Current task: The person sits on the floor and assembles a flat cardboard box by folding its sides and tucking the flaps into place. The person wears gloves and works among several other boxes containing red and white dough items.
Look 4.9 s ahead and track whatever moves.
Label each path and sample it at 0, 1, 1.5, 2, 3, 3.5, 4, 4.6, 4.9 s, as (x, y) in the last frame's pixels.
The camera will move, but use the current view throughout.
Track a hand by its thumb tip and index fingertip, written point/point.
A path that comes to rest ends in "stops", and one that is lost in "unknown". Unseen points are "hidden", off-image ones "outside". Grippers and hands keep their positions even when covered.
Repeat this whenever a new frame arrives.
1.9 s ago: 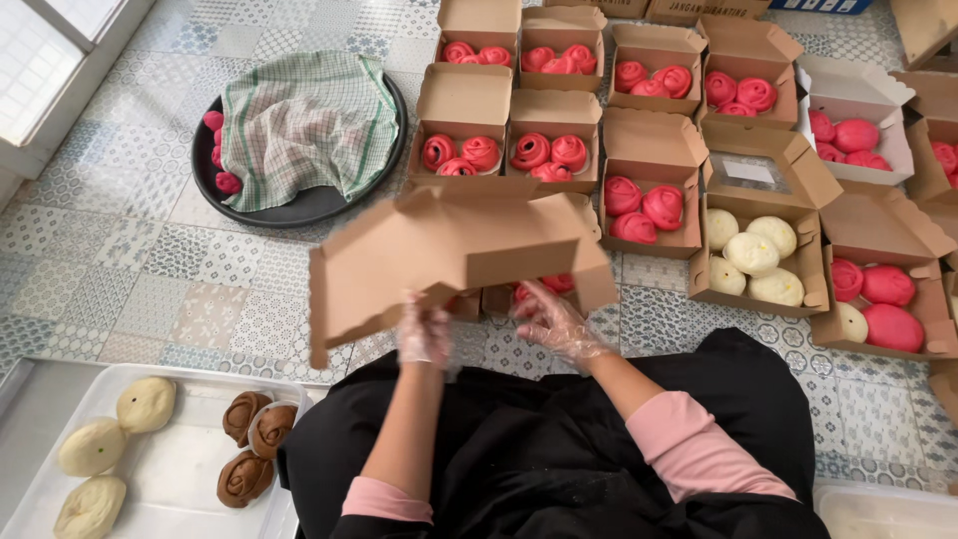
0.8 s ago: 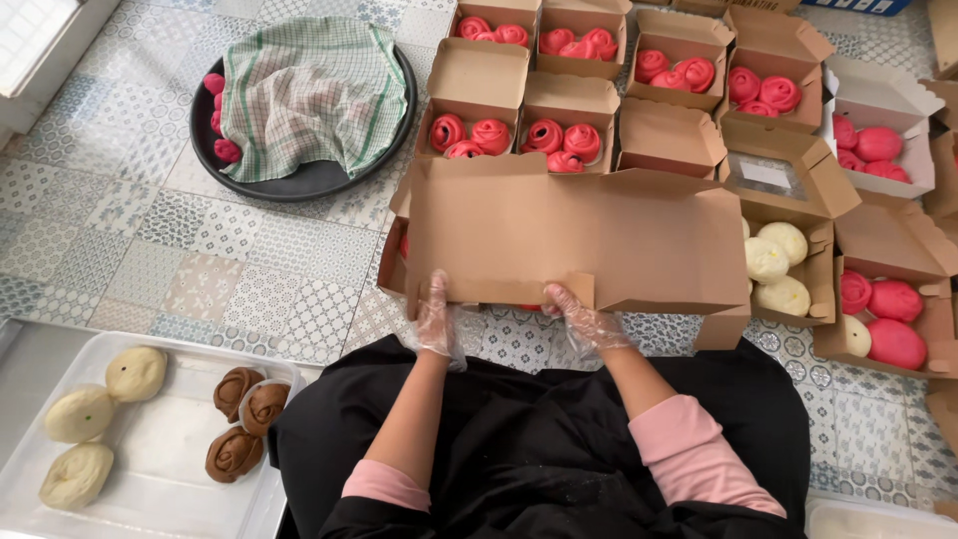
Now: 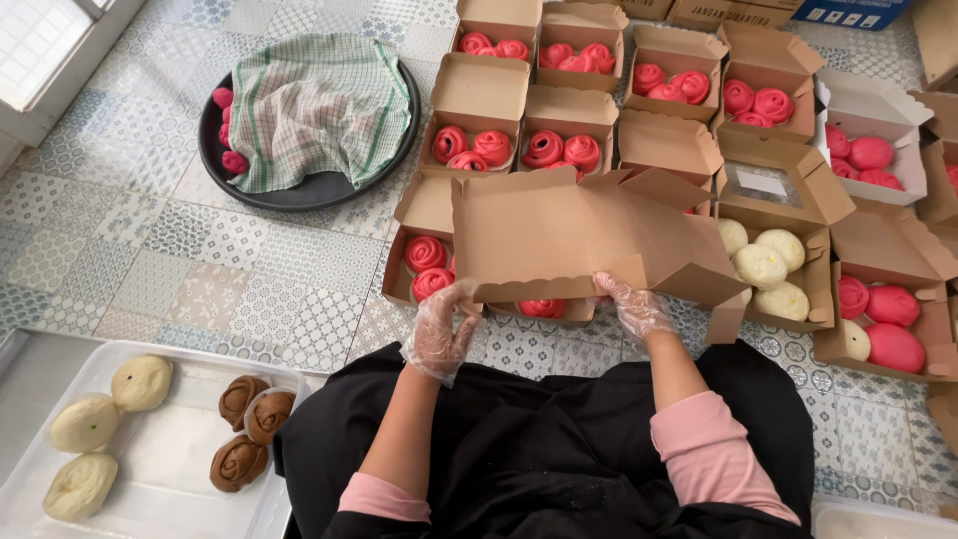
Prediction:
brown fold-up cardboard box: (584, 232) (562, 251) (554, 274) (554, 268) (457, 287) (472, 262) (482, 260) (510, 236) (564, 239)
left hand: (487, 325)/(478, 300) (436, 305)/(447, 279) (510, 307)/(506, 336) (514, 328)/(501, 334) (512, 326)/(511, 344) (503, 314)/(494, 321) (489, 304)/(488, 318) (430, 294)/(435, 305) (484, 312)/(488, 315)
right hand: (593, 277)/(602, 306) (613, 313)/(614, 298) (584, 285)/(604, 254) (591, 273)/(607, 245) (514, 319)/(534, 321) (553, 302)/(564, 319) (548, 307)/(544, 333) (597, 285)/(607, 287) (588, 295)/(594, 289)

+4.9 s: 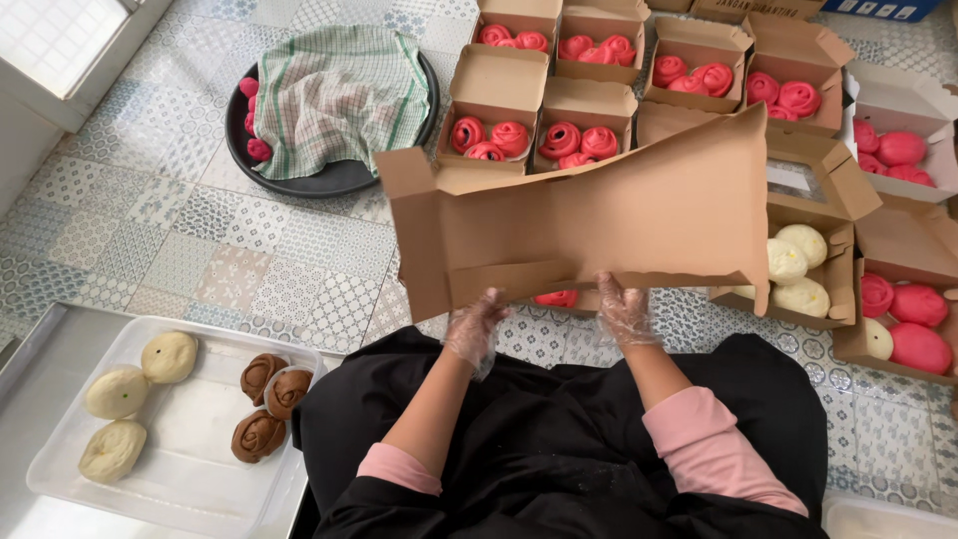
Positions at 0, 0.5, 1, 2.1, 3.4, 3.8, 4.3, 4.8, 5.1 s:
brown fold-up cardboard box: (576, 228) (614, 236) (673, 218) (501, 216) (509, 216) (503, 211) (511, 211) (505, 208) (498, 208)
left hand: (495, 298)/(499, 301) (514, 302)/(528, 304) (496, 289)/(490, 256) (474, 307)/(477, 307) (516, 319)/(496, 328) (510, 317)/(510, 323) (522, 323)/(509, 337) (552, 340)/(534, 306) (519, 324)/(516, 318)
right hand: (599, 284)/(605, 279) (586, 286)/(598, 316) (683, 251)/(717, 272) (542, 325)/(548, 328) (523, 304)/(537, 299) (501, 301)/(524, 308) (528, 286)/(559, 277) (539, 297)/(543, 300) (539, 301)/(541, 299)

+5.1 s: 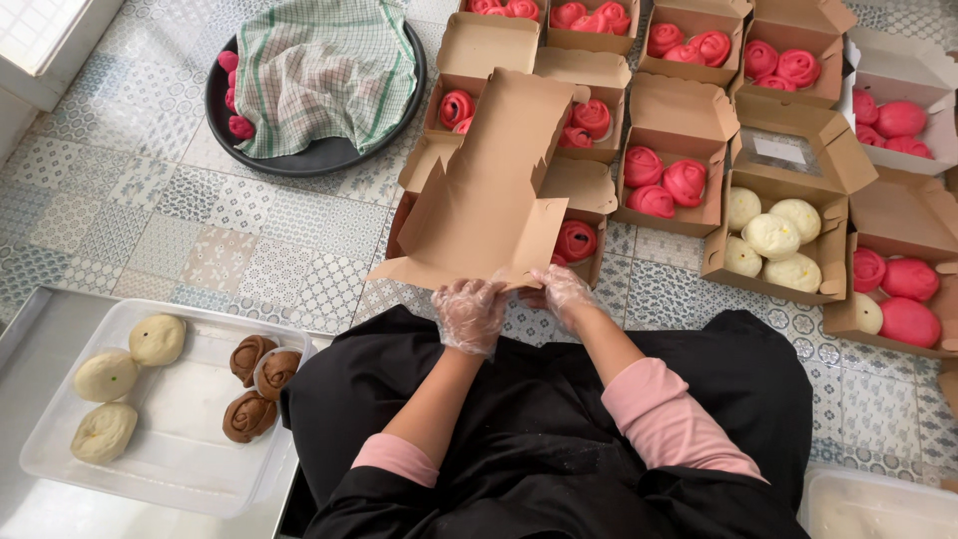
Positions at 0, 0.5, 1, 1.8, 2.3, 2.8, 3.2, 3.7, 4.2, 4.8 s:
brown fold-up cardboard box: (486, 183) (481, 189) (484, 194) (486, 191) (492, 195) (491, 197) (492, 198) stops
left hand: (508, 301)/(504, 296) (503, 290)/(492, 287) (500, 292)/(500, 296) (509, 305)/(506, 291) (505, 305)/(503, 294) (509, 305)/(506, 295) (511, 307)/(506, 296) (508, 311)/(506, 304) (507, 320)/(504, 320) (509, 313)/(509, 317)
right hand: (529, 279)/(532, 277) (501, 289)/(520, 291) (507, 297)/(518, 303) (500, 298)/(513, 311) (494, 298)/(507, 307) (490, 297)/(505, 299) (490, 299)/(501, 306) (486, 309)/(502, 311) (495, 316)/(517, 311) (504, 316)/(517, 317)

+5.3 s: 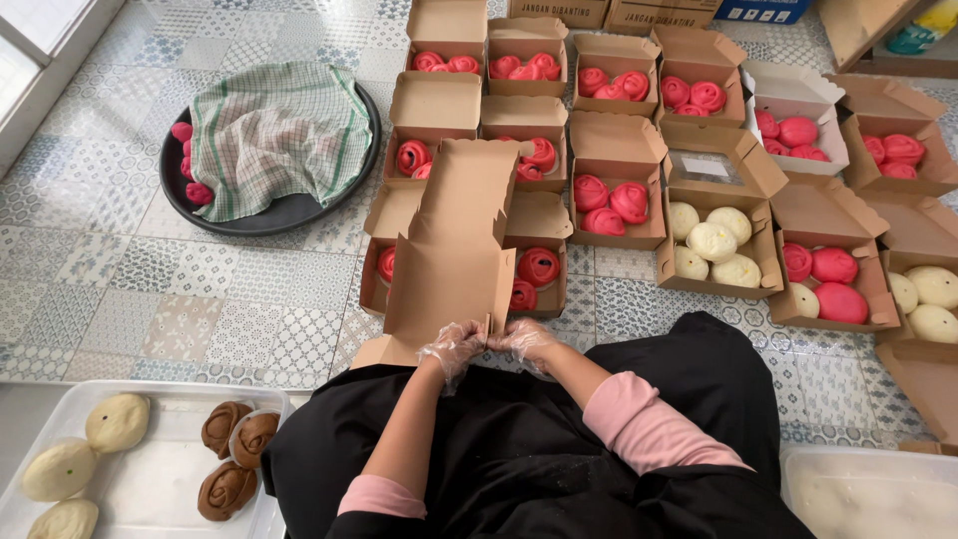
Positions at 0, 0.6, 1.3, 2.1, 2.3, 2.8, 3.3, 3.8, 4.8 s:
right hand: (476, 350)/(490, 350) (491, 341)/(500, 345) (490, 346)/(500, 347) (485, 332)/(495, 340) (479, 336)/(489, 341) (484, 337)/(490, 346) (479, 337)/(481, 344) (473, 333)/(488, 330) (481, 334)/(482, 329)

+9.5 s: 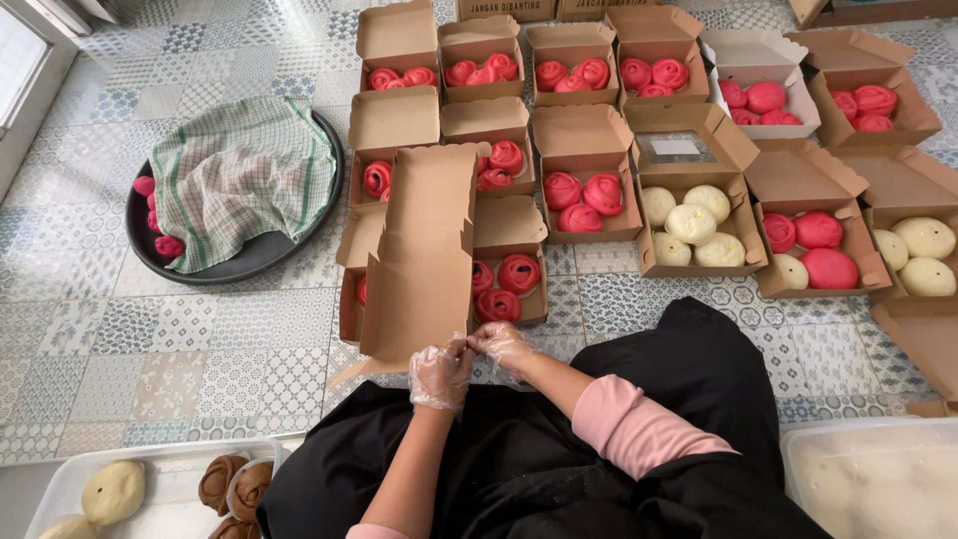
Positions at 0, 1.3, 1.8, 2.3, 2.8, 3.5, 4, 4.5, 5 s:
brown fold-up cardboard box: (422, 255) (418, 254) (423, 254) (432, 246) (433, 245) (410, 284) (382, 284) (374, 313) (368, 315)
left hand: (468, 357)/(466, 355) (459, 354)/(452, 359) (468, 349)/(458, 362) (483, 348)/(477, 341) (452, 351)/(443, 361) (363, 386)/(366, 379) (490, 367)/(488, 358) (491, 351)/(476, 329) (452, 351)/(457, 338)
right hand: (459, 343)/(465, 348) (451, 345)/(463, 333) (447, 333)/(467, 316) (458, 325)/(477, 291) (490, 313)/(497, 277) (499, 336)/(496, 293) (510, 279)/(496, 287) (454, 322)/(459, 292) (467, 314)/(452, 301)

